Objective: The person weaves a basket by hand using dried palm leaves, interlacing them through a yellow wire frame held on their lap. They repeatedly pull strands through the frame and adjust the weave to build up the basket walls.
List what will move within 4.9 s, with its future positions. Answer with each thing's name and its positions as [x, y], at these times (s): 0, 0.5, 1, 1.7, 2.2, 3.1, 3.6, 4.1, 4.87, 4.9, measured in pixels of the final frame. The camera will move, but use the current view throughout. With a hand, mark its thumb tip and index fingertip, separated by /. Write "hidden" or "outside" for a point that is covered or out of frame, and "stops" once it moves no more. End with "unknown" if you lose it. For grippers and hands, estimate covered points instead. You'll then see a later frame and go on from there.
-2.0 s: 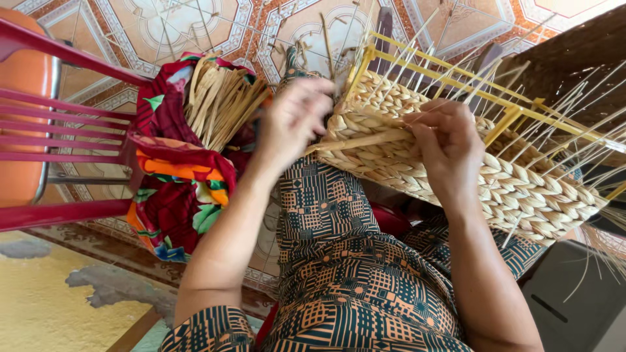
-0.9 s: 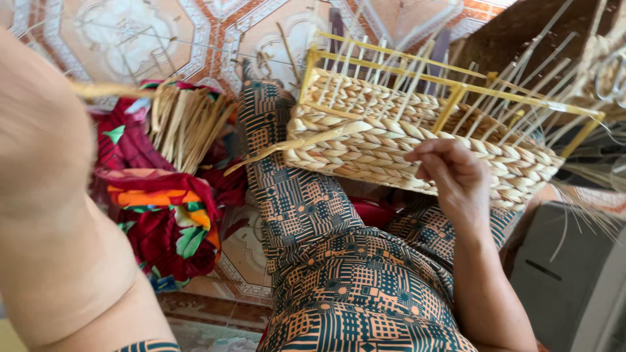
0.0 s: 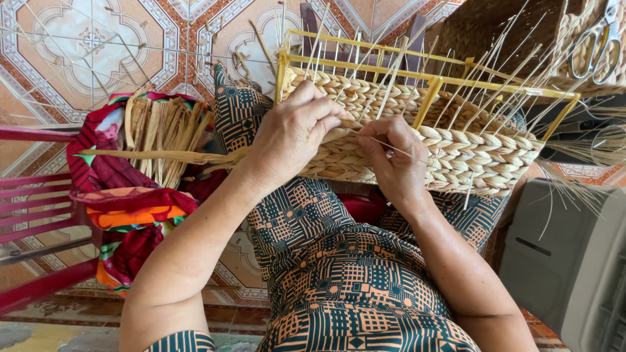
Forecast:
short dried palm leaf strand: [230, 159] [231, 154] hidden hidden [358, 76] [209, 119] [200, 106] [226, 125] [290, 128] [288, 127]
long dried palm leaf strand: [201, 157] [201, 152] [196, 163] [182, 162] [202, 169] [190, 164] [249, 70] [274, 52] [288, 142] [285, 143]
left hand: [339, 121]/[337, 113] [338, 126]/[332, 120] [349, 132]/[337, 120] [317, 122]/[310, 111] [333, 103]/[330, 103] [293, 120]/[296, 102] [307, 107]/[301, 111] [314, 103]/[314, 108] [273, 127]/[263, 126] [268, 127]/[259, 127]
right hand: [360, 137]/[367, 134] [357, 140]/[366, 136] [351, 134]/[357, 130] [330, 126]/[331, 110] [348, 106]/[349, 103] [335, 106]/[337, 97] [321, 109]/[327, 98] [331, 109]/[331, 96] [315, 111]/[318, 105] [314, 111]/[318, 105]

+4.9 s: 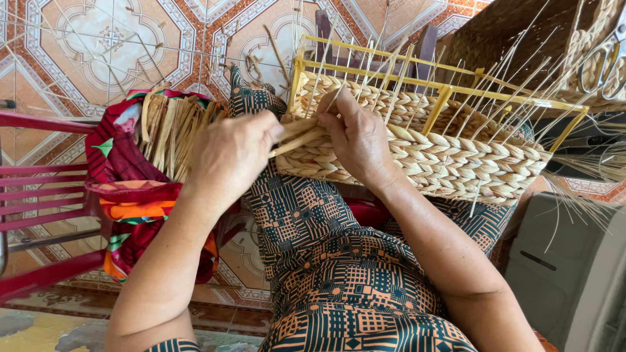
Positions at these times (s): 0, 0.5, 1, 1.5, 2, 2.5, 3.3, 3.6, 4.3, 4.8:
short dried palm leaf strand: [296, 128] [294, 121] [294, 70] [228, 89] [218, 133] [197, 106] [273, 149] stops
long dried palm leaf strand: [293, 144] [287, 141] [280, 138] [302, 148] [210, 153] [232, 60] [308, 44] [310, 26] [271, 73] [178, 93]
left hand: [277, 127]/[268, 127] [280, 121]/[280, 116] [316, 93]/[314, 97] [304, 124]/[296, 94] [286, 139]/[294, 113] [295, 133]/[281, 118] [294, 91]/[311, 80] [282, 80]/[294, 81] [233, 82]/[233, 77] [172, 94]/[205, 100]
right hand: [323, 114]/[327, 108] [312, 125]/[312, 110] [328, 109]/[329, 101] [313, 108]/[308, 104] [325, 94]/[327, 89] [306, 108]/[310, 100] [296, 119]/[303, 99] [291, 123]/[298, 98] [382, 134]/[372, 129] [339, 123]/[336, 112]

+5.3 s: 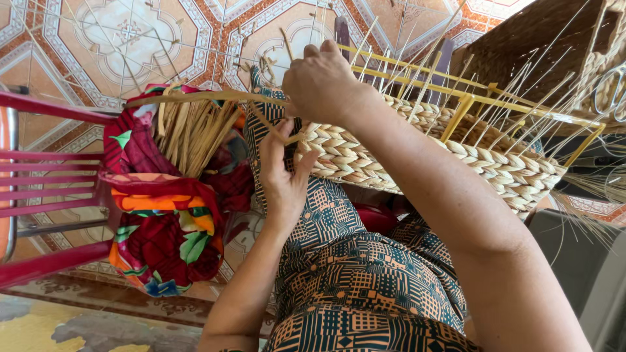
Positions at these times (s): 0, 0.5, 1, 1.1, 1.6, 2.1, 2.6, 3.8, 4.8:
short dried palm leaf strand: [274, 130] [264, 103] [320, 53] [320, 58] [316, 79] [330, 150] [307, 155] [316, 149] [354, 94]
long dried palm leaf strand: [215, 96] [228, 71] [237, 117] [237, 117] [239, 94] [233, 125] [259, 188] [377, 130] hidden
left hand: [318, 149]/[292, 123] [292, 115]/[295, 112] [305, 105]/[306, 94] [307, 105]/[312, 98] [305, 110]/[314, 108] [305, 110]/[301, 93] [314, 99]/[319, 97] [325, 109]/[326, 104] [331, 102]/[330, 102]
right hand: [290, 111]/[307, 100] [292, 100]/[294, 96] [312, 95]/[299, 85] [329, 90]/[321, 75] [316, 101]/[327, 78] [335, 130]/[328, 130] [337, 132]/[329, 122] [391, 141]/[403, 129] [356, 115]/[353, 102]

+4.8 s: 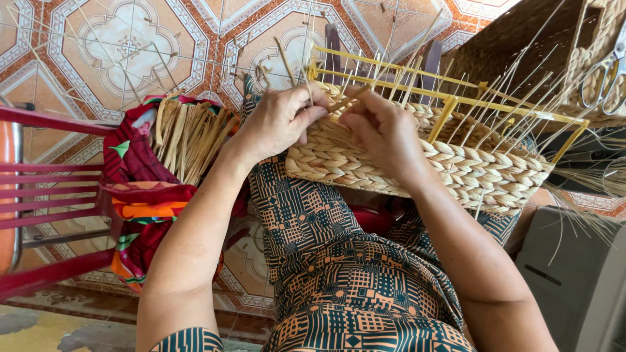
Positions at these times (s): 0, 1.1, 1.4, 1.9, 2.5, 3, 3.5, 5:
short dried palm leaf strand: [347, 100] [370, 131] [371, 131] [363, 129] [363, 129] hidden hidden hidden
long dried palm leaf strand: hidden [365, 178] [365, 178] [365, 178] [365, 178] [365, 178] [365, 178] [371, 157]
long dried palm leaf strand: hidden hidden hidden [341, 165] [580, 273] [467, 171] [471, 173] [490, 195]
left hand: [325, 109]/[325, 108] [223, 95]/[223, 87] [177, 132]/[168, 130] [349, 169]/[345, 166] [332, 118]/[329, 109] [322, 134]/[319, 131] [335, 112]/[325, 107] [353, 127]/[358, 116]
right hand: [350, 120]/[347, 108] [422, 140]/[421, 135] [430, 155]/[426, 150] [397, 169]/[391, 146] [568, 200]/[581, 199] [345, 129]/[352, 117] [344, 128]/[359, 122] [385, 145]/[397, 120]

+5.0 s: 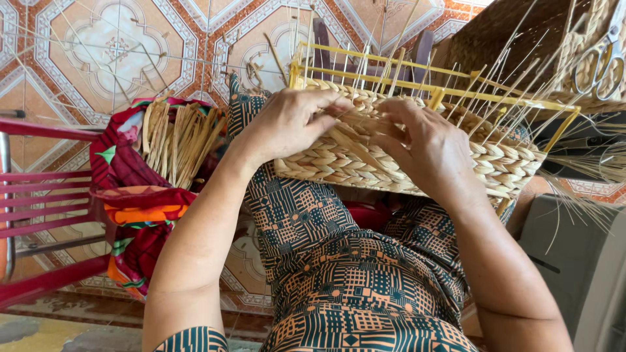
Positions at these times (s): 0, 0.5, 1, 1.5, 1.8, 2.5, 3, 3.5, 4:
long dried palm leaf strand: [362, 152] [354, 146] [362, 112] [459, 85] [478, 127] [375, 198] [359, 163] [370, 141] [463, 146]
long dried palm leaf strand: [484, 186] [466, 154] [476, 162] [466, 145] [460, 184] [466, 198] [445, 196] [424, 92] [398, 225]
left hand: [343, 121]/[347, 110] [325, 106]/[320, 98] [346, 111]/[342, 117] [339, 120]/[338, 105] [341, 117]/[339, 111] [347, 123]/[348, 120] [353, 118]/[348, 103] [357, 116]/[351, 113] [366, 120]/[364, 123]
right hand: [376, 139]/[387, 113] [356, 158]/[375, 134] [370, 145]/[372, 121] [371, 110]/[368, 87] [367, 121]/[371, 118] [359, 133]/[375, 117] [350, 167]/[370, 159] [383, 125]/[381, 116] [396, 144]/[413, 117]

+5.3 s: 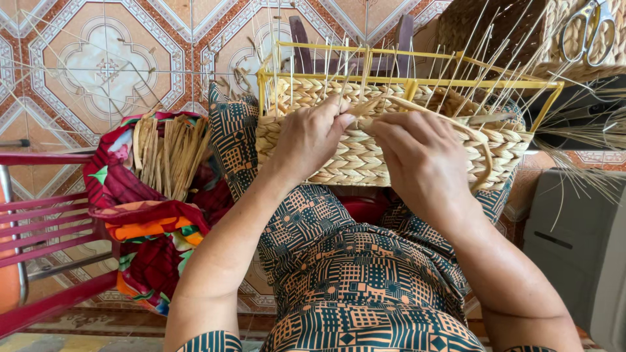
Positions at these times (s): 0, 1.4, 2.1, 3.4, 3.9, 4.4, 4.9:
woven basket with yellow wire frame: [396, 122] [391, 124] [391, 126] [390, 124] [391, 124] [385, 123] [377, 121]
long dried palm leaf strand: [367, 108] [402, 161] [387, 136] [397, 133] [425, 107] [458, 77] [408, 105]
long dried palm leaf strand: [455, 124] [436, 160] [405, 212] [416, 219] [520, 109] [393, 158] [406, 166]
left hand: [352, 115]/[346, 112] [358, 112]/[363, 117] [349, 119]/[349, 99] [353, 104]/[353, 102] [390, 144]/[382, 137] [374, 122]/[368, 114] [360, 118]/[366, 112]
right hand: [377, 138]/[378, 125] [416, 136]/[425, 134] [398, 179]/[371, 173] [422, 145]/[440, 133] [418, 116]/[430, 117] [412, 122]/[402, 100] [443, 88]/[441, 81]

